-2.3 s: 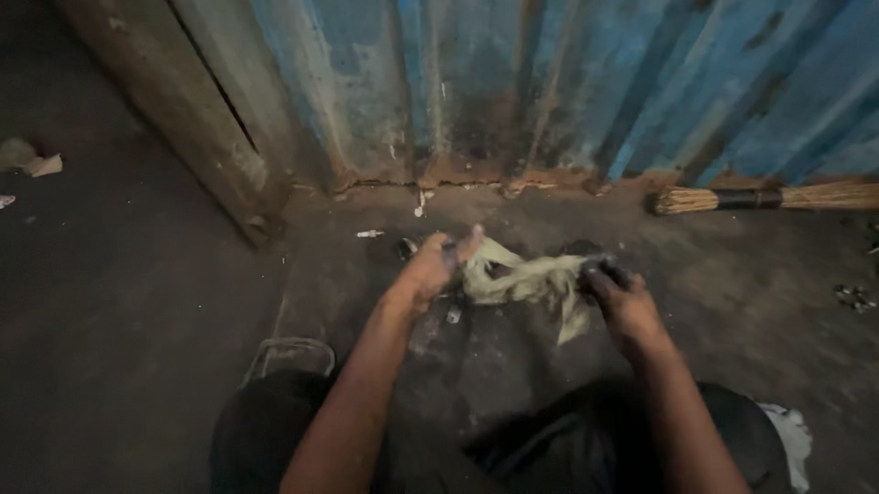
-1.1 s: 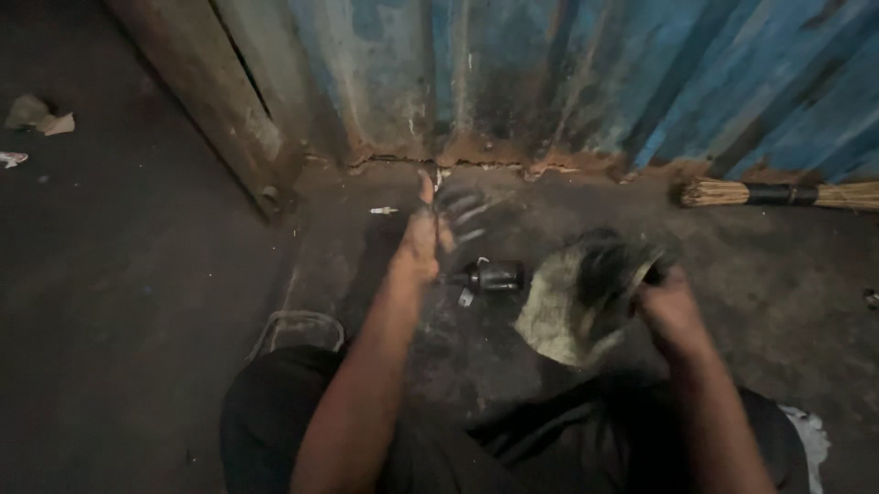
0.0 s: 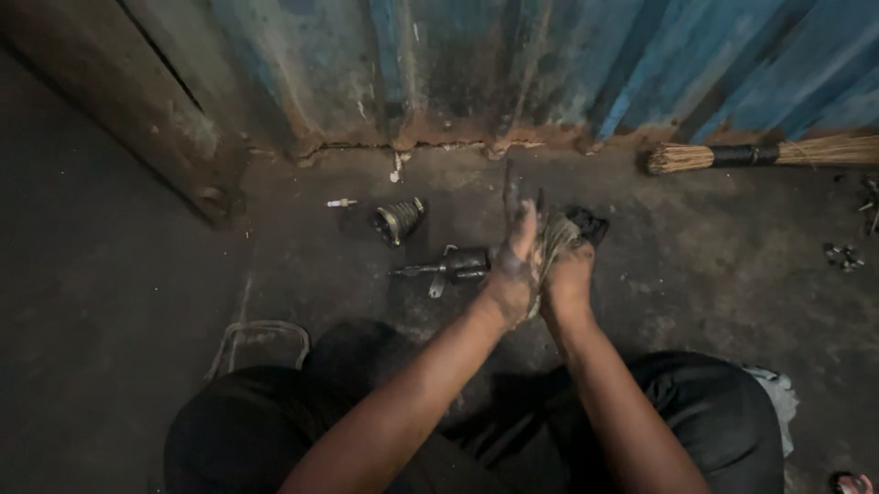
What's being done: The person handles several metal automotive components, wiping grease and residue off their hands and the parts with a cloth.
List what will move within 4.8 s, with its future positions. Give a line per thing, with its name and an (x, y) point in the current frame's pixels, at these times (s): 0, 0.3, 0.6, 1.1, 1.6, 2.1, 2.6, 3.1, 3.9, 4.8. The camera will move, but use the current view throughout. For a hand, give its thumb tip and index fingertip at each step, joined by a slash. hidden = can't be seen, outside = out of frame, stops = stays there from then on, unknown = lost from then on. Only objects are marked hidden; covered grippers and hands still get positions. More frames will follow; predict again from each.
grease-stained pale green cloth: (554, 247) (599, 276) (554, 257) (562, 257) (582, 255) (581, 281) (591, 264) (534, 250) (565, 255) (563, 258)
left hand: (538, 223)/(536, 186) (469, 201)/(531, 212) (441, 191)/(472, 243) (466, 208)/(487, 233) (634, 329)/(596, 214) (509, 229)/(567, 212) (493, 233)/(561, 236) (537, 265)/(505, 205) (475, 210)/(564, 217) (465, 227)/(558, 232)
right hand: (548, 233)/(537, 231) (638, 240)/(612, 227) (549, 276)/(560, 246) (577, 266)/(579, 250) (571, 262)/(576, 251) (586, 267)/(572, 253) (606, 245)/(611, 236) (525, 260)/(526, 249) (550, 261)/(554, 233) (547, 261)/(551, 237)

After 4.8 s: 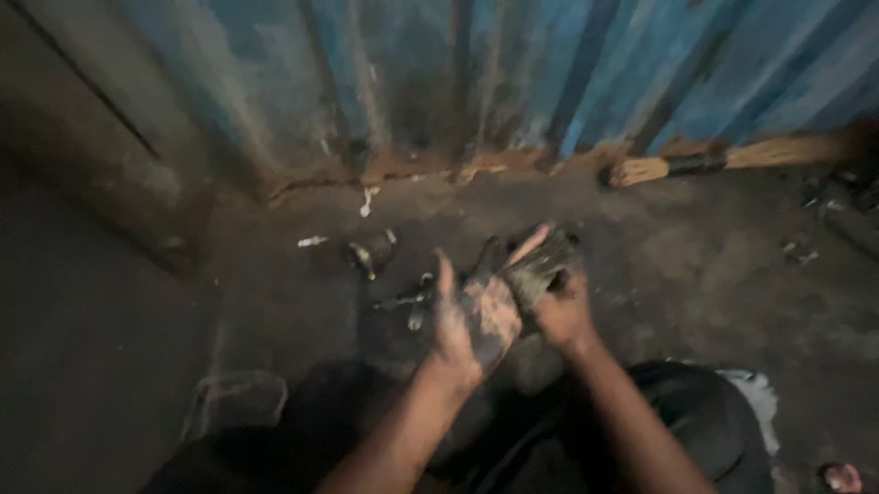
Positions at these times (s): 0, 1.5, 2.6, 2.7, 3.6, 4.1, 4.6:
grease-stained pale green cloth: (538, 272) (552, 256) (558, 272) (544, 267) (580, 278) (590, 266) (581, 268)
left hand: (436, 252)/(528, 250) (556, 301)/(544, 251) (520, 329)/(547, 231) (515, 319)/(536, 231) (565, 359)/(555, 244) (437, 219)/(505, 202) (507, 250)/(500, 243)
right hand: (522, 277)/(525, 252) (546, 266)/(558, 258) (561, 297)/(563, 271) (546, 301)/(548, 269) (587, 270)/(579, 259) (630, 244)/(600, 225) (643, 245)/(619, 226)

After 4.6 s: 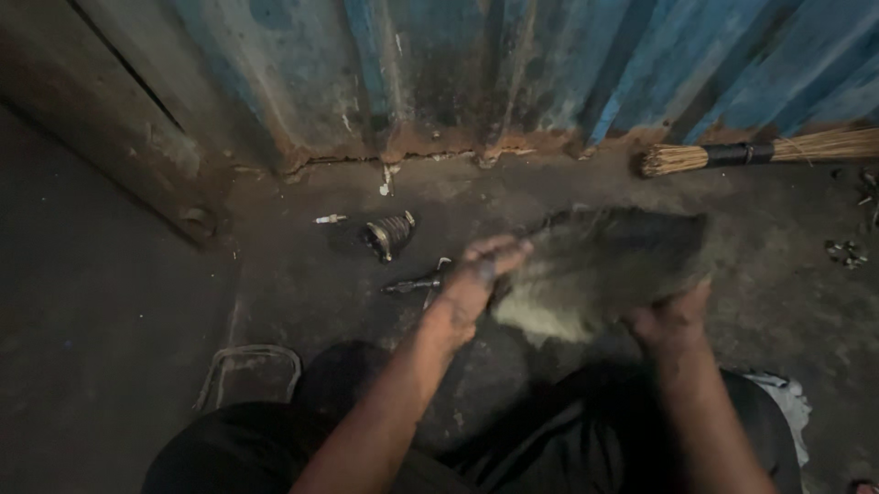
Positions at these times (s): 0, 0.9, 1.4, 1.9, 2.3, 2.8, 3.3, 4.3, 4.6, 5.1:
grease-stained pale green cloth: (599, 270) (474, 303) (523, 277) (612, 238) (518, 277) (547, 244) (595, 240) (541, 274) (579, 265) (524, 281)
left hand: (524, 248)/(515, 240) (472, 204)/(502, 189) (417, 188)/(413, 173) (369, 187)/(473, 164) (405, 196)/(507, 183) (466, 241)/(534, 245) (428, 228)/(507, 200) (540, 315)/(551, 255) (523, 303)/(567, 260) (499, 298)/(511, 253)
right hand: (666, 250)/(641, 230) (506, 306)/(496, 293) (586, 302)/(562, 281) (616, 248)/(617, 231) (534, 304)/(519, 274) (543, 286)/(527, 240) (674, 240)/(623, 188) (551, 273)/(561, 247) (604, 242)/(593, 220) (526, 277)/(555, 223)

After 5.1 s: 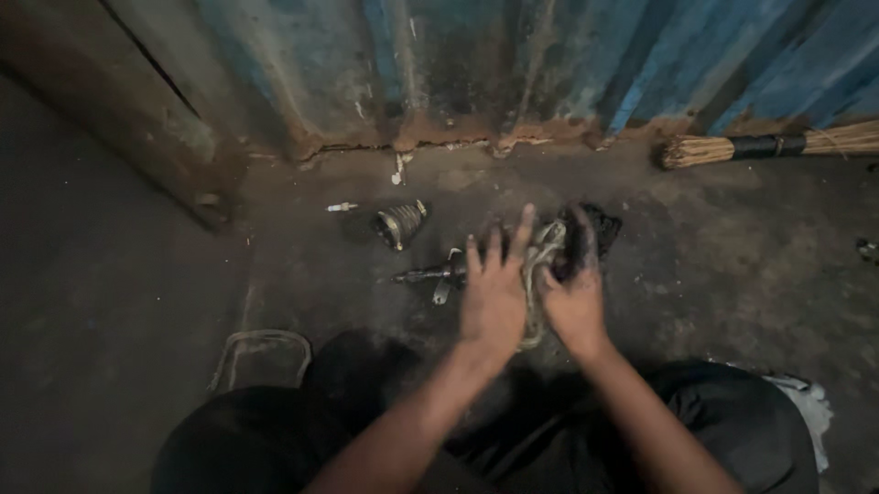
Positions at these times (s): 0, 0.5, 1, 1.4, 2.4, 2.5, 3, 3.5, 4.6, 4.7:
grease-stained pale green cloth: (540, 272) (573, 277) (584, 261) (511, 275) (524, 322) (540, 331) (603, 282) (545, 274) (578, 262) (556, 275)
left hand: (513, 289)/(526, 242) (552, 282)/(567, 227) (560, 294)/(501, 187) (527, 240)/(433, 202) (543, 265)/(553, 195) (571, 289)/(593, 223) (603, 350)/(584, 226) (542, 263)/(456, 156) (403, 199)/(465, 176) (404, 196)/(468, 171)
right hand: (542, 268)/(574, 212) (571, 249)/(574, 209) (604, 225)/(579, 200) (514, 291)/(549, 220) (524, 264)/(513, 250) (530, 266)/(514, 255) (610, 234)/(577, 214) (542, 280)/(533, 231) (626, 226)/(565, 197) (580, 260)/(581, 195)

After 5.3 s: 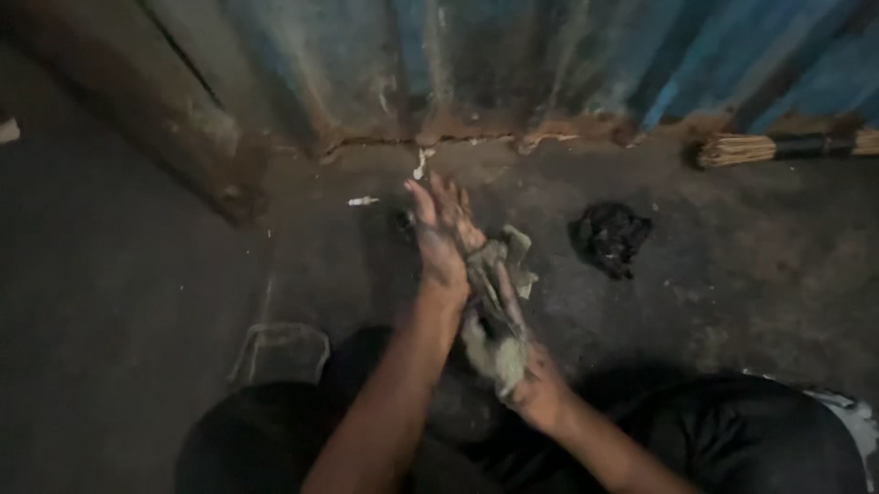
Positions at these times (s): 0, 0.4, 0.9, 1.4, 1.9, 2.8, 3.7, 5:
grease-stained pale green cloth: (494, 316) (484, 305) (588, 274) (525, 286) (562, 283) (626, 266) (563, 330) (583, 301)
left hand: (409, 194)/(440, 181) (406, 198)/(448, 175) (453, 206)/(517, 191) (535, 210)/(490, 174) (589, 222)/(518, 160) (460, 197)/(542, 179) (537, 233)/(619, 244) (504, 228)/(597, 264)
right hand: (509, 371)/(496, 268) (476, 335)/(488, 264) (608, 293)/(628, 199) (515, 291)/(566, 220) (568, 242)/(581, 196) (664, 253)/(672, 186) (574, 285)/(588, 233) (586, 277)/(614, 194)

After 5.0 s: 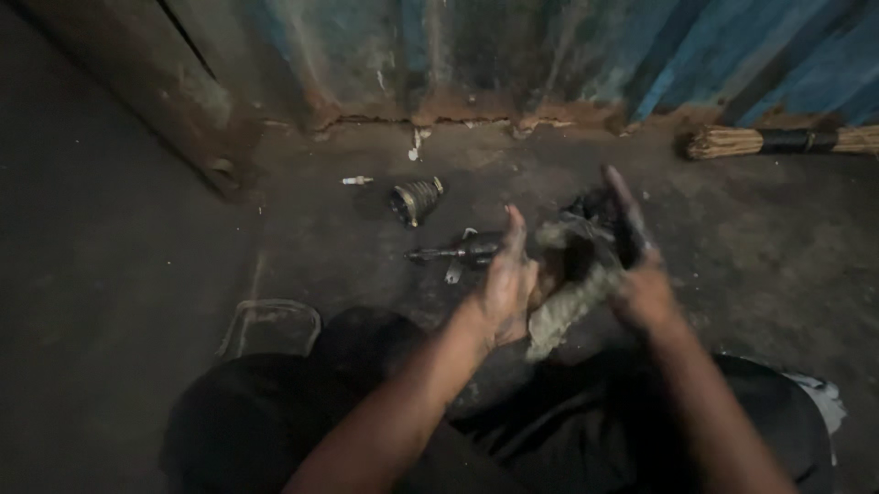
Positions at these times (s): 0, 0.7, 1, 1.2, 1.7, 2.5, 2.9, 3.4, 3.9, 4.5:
grease-stained pale green cloth: (574, 281) (534, 319) (543, 331) (551, 323) (631, 255) (498, 298) (552, 307) (562, 302) (548, 289) (553, 291)
left hand: (502, 207)/(588, 247) (519, 218)/(585, 266) (565, 279)/(589, 251) (551, 261)/(559, 247) (504, 190)/(528, 187) (666, 306)/(609, 151) (479, 158)/(533, 69) (535, 204)/(582, 146) (569, 284)/(569, 215) (534, 198)/(619, 246)
right hand: (578, 258)/(610, 179) (537, 309)/(542, 259) (543, 305)/(577, 216) (557, 292)/(576, 207) (592, 278)/(599, 241) (557, 285)/(547, 248) (559, 290)/(538, 262) (556, 254)/(541, 230) (545, 279)/(562, 224) (560, 269)/(572, 227)

